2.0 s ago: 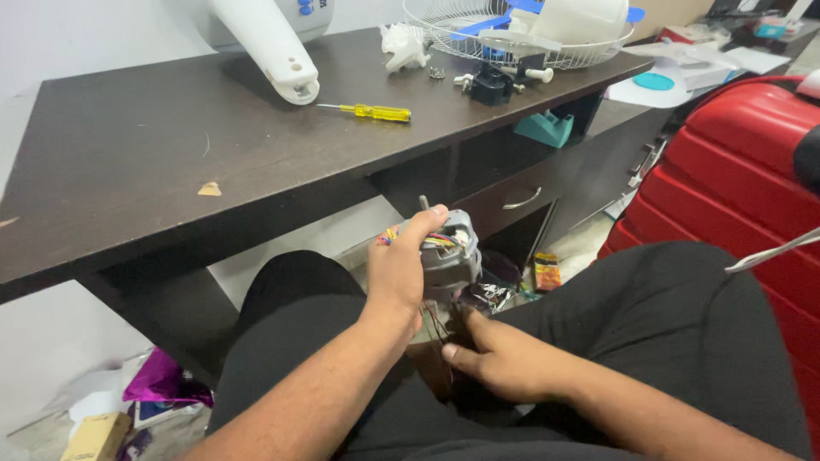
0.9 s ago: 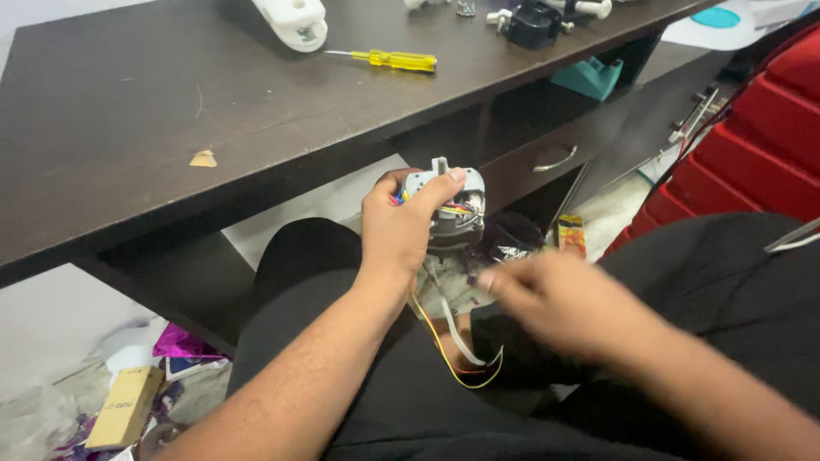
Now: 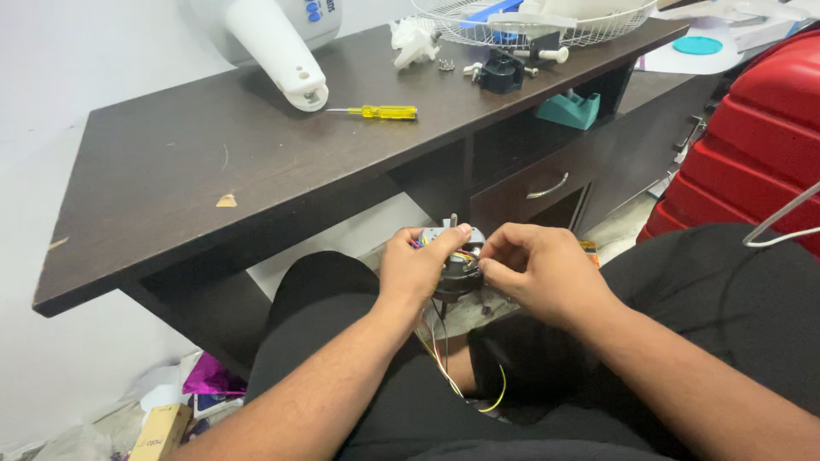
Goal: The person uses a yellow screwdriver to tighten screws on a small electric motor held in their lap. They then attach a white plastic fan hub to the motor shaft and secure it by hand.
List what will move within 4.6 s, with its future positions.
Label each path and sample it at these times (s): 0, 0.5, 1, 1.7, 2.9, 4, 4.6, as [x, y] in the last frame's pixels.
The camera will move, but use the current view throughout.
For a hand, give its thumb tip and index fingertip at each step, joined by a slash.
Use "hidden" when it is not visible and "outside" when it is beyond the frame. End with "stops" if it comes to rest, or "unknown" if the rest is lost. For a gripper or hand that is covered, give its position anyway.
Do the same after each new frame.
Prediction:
small grey electric motor with wires: [455, 260] [451, 261] [453, 260] [451, 258] [451, 253] [467, 280] [488, 285]
yellow screwdriver: [378, 111] [378, 111] [378, 111] [378, 111] [378, 111] [415, 123] [568, 233]
left hand: [463, 228]/[440, 236] [457, 228]/[446, 237] [457, 227]/[437, 237] [452, 222]/[444, 239] [456, 224]/[429, 233] [475, 249]/[461, 258] [499, 258]/[481, 258]
right hand: [483, 266]/[489, 261] [477, 266]/[492, 266] [475, 261]/[487, 262] [496, 255]/[488, 254] [478, 262]/[499, 265] [443, 123]/[449, 116] [588, 212]/[573, 196]

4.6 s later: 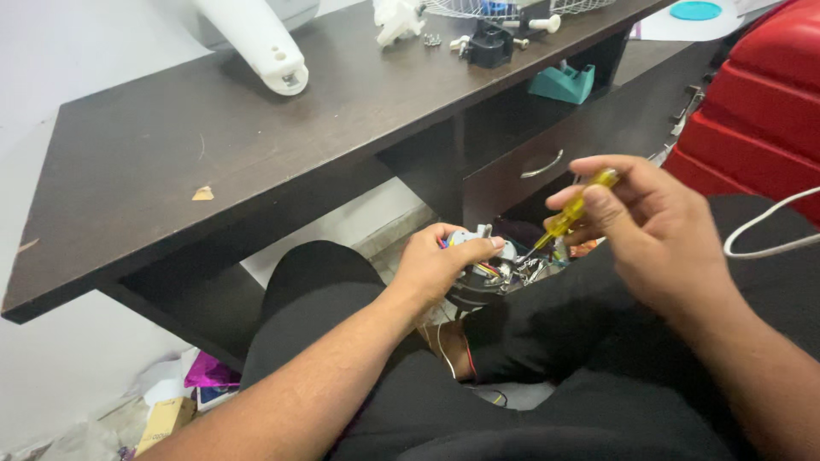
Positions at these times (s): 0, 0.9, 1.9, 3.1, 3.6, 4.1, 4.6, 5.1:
small grey electric motor with wires: [487, 271] [489, 266] [500, 261] [504, 267] [510, 268] [512, 268] [508, 268] [506, 265]
left hand: [497, 243]/[479, 243] [494, 230]/[491, 238] [507, 225]/[504, 234] [512, 229]/[496, 235] [522, 236]/[497, 244] [525, 238]/[495, 246] [520, 238]/[496, 245] [513, 231]/[495, 240]
right hand: [592, 190]/[576, 173] [591, 188]/[583, 156] [581, 193]/[586, 155] [575, 200]/[592, 159] [593, 192]/[574, 147] [581, 193]/[570, 156] [586, 180]/[565, 152] [582, 172]/[572, 157]

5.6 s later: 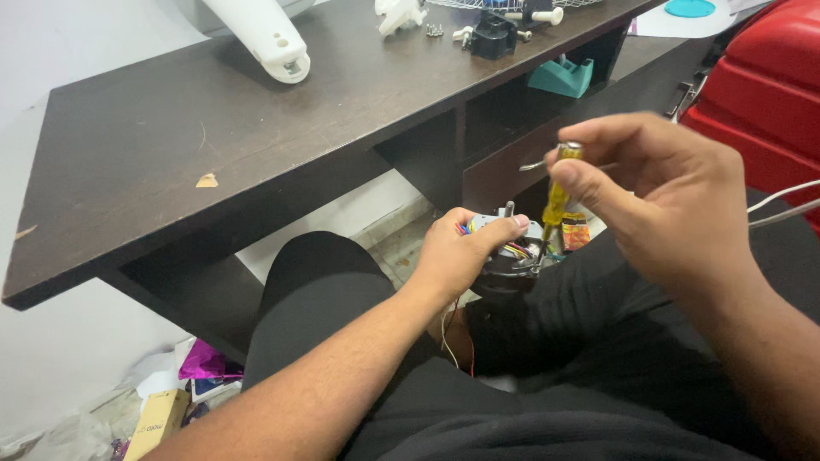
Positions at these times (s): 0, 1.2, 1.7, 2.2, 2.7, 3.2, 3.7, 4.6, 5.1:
right hand: [561, 168]/[565, 140] [594, 170]/[574, 141] [574, 169]/[555, 141] [580, 173]/[576, 150] [569, 178]/[557, 148] [594, 170]/[569, 148] [574, 175]/[553, 148] [579, 172]/[559, 141] [583, 178]/[555, 139]

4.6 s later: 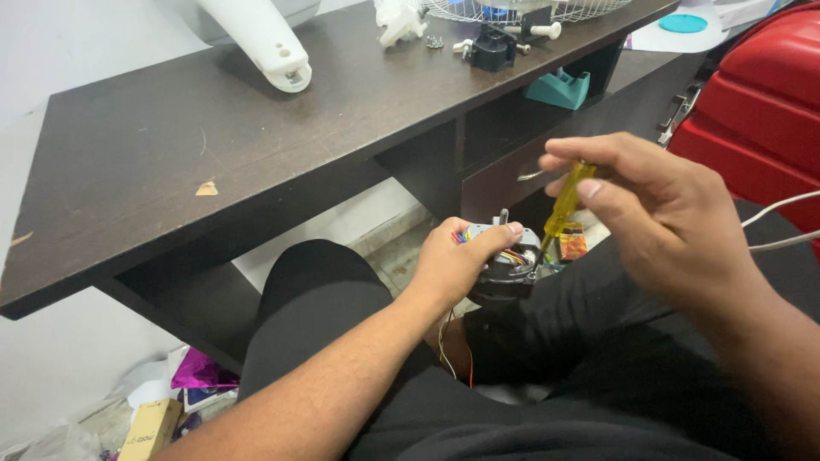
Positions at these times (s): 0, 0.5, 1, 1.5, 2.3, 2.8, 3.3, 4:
small grey electric motor with wires: [505, 262] [506, 265] [503, 262] [504, 262] [508, 265] [511, 268] [511, 261] [516, 295]
yellow screwdriver: [562, 207] [559, 210] [555, 208] [563, 206] [554, 220] [554, 216] [585, 213] [578, 318]
left hand: [514, 229]/[492, 240] [517, 232]/[490, 242] [514, 229]/[488, 239] [515, 229]/[490, 239] [523, 239]/[491, 247] [525, 240]/[488, 250] [526, 241]/[508, 242] [544, 281]/[513, 287]
right hand: [580, 186]/[560, 154] [583, 191]/[556, 153] [575, 188]/[565, 153] [587, 187]/[570, 148] [552, 200]/[561, 167] [553, 218]/[540, 168] [581, 215]/[602, 169] [579, 326]/[582, 316]

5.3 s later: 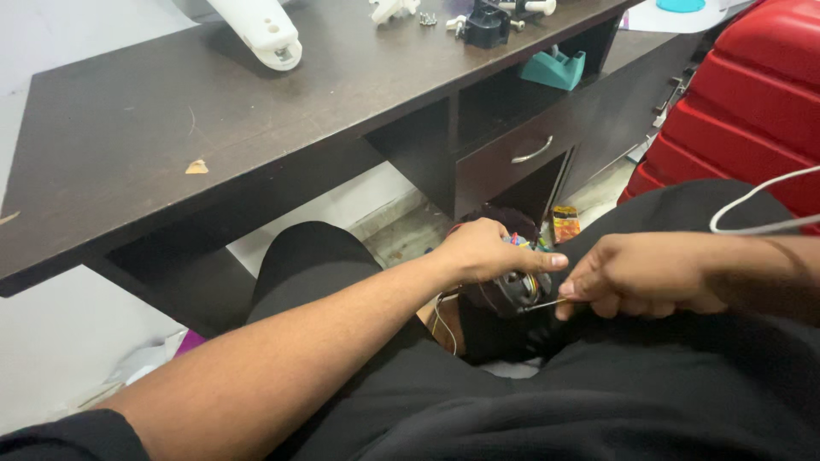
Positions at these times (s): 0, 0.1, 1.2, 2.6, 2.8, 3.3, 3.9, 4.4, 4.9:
small grey electric motor with wires: [516, 283] [515, 287] [515, 285] [519, 288] [513, 282] [424, 222] [425, 216] [417, 218] [395, 185]
yellow screwdriver: [564, 301] [565, 303] [584, 290] [563, 308] [563, 302] [634, 159] [632, 161] [589, 162] [607, 153]
left hand: [560, 268]/[527, 262] [562, 274]/[521, 275] [558, 265]/[510, 279] [564, 275]/[503, 281] [555, 262]/[513, 272] [411, 173]/[429, 197] [406, 176]/[423, 189] [395, 180]/[415, 191] [364, 157]/[389, 162]
right hand: [561, 292]/[566, 312] [565, 283]/[576, 315] [593, 293]/[586, 283] [577, 319]/[555, 309] [576, 310]/[563, 298] [635, 131]/[614, 134] [626, 140]/[598, 146] [579, 155]/[556, 167] [610, 132]/[581, 119]

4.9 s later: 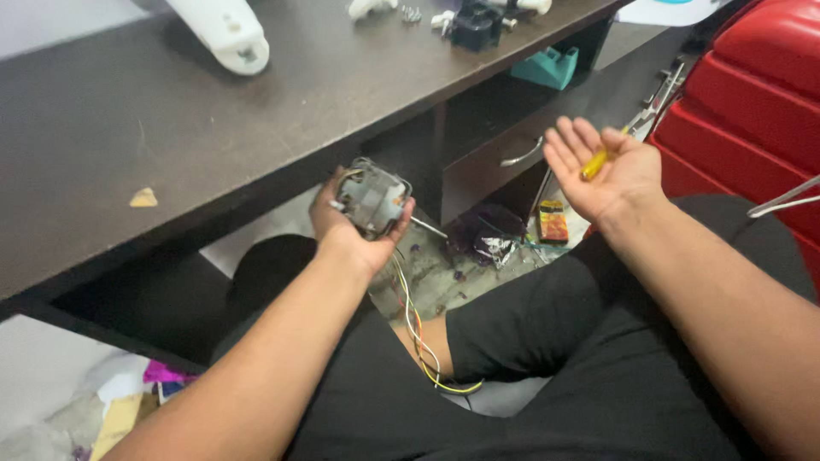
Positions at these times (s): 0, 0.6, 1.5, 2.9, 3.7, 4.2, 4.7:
small grey electric motor with wires: [372, 200] [382, 210] [405, 217] [483, 281] [486, 283] [498, 285] [500, 284]
yellow screwdriver: [598, 160] [551, 175] [462, 74] [564, 251] [560, 264] [569, 301] [547, 308]
left hand: [337, 169]/[365, 174] [347, 178]/[380, 187] [386, 172]/[416, 188] [507, 259]/[492, 259] [505, 267]/[491, 269] [524, 278]/[489, 263] [525, 286]/[487, 258]
right hand: [601, 138]/[570, 123] [553, 168]/[534, 171] [453, 76]/[460, 68] [563, 250]/[567, 210] [565, 265]/[561, 228] [584, 317]/[566, 288] [557, 311]/[561, 303]

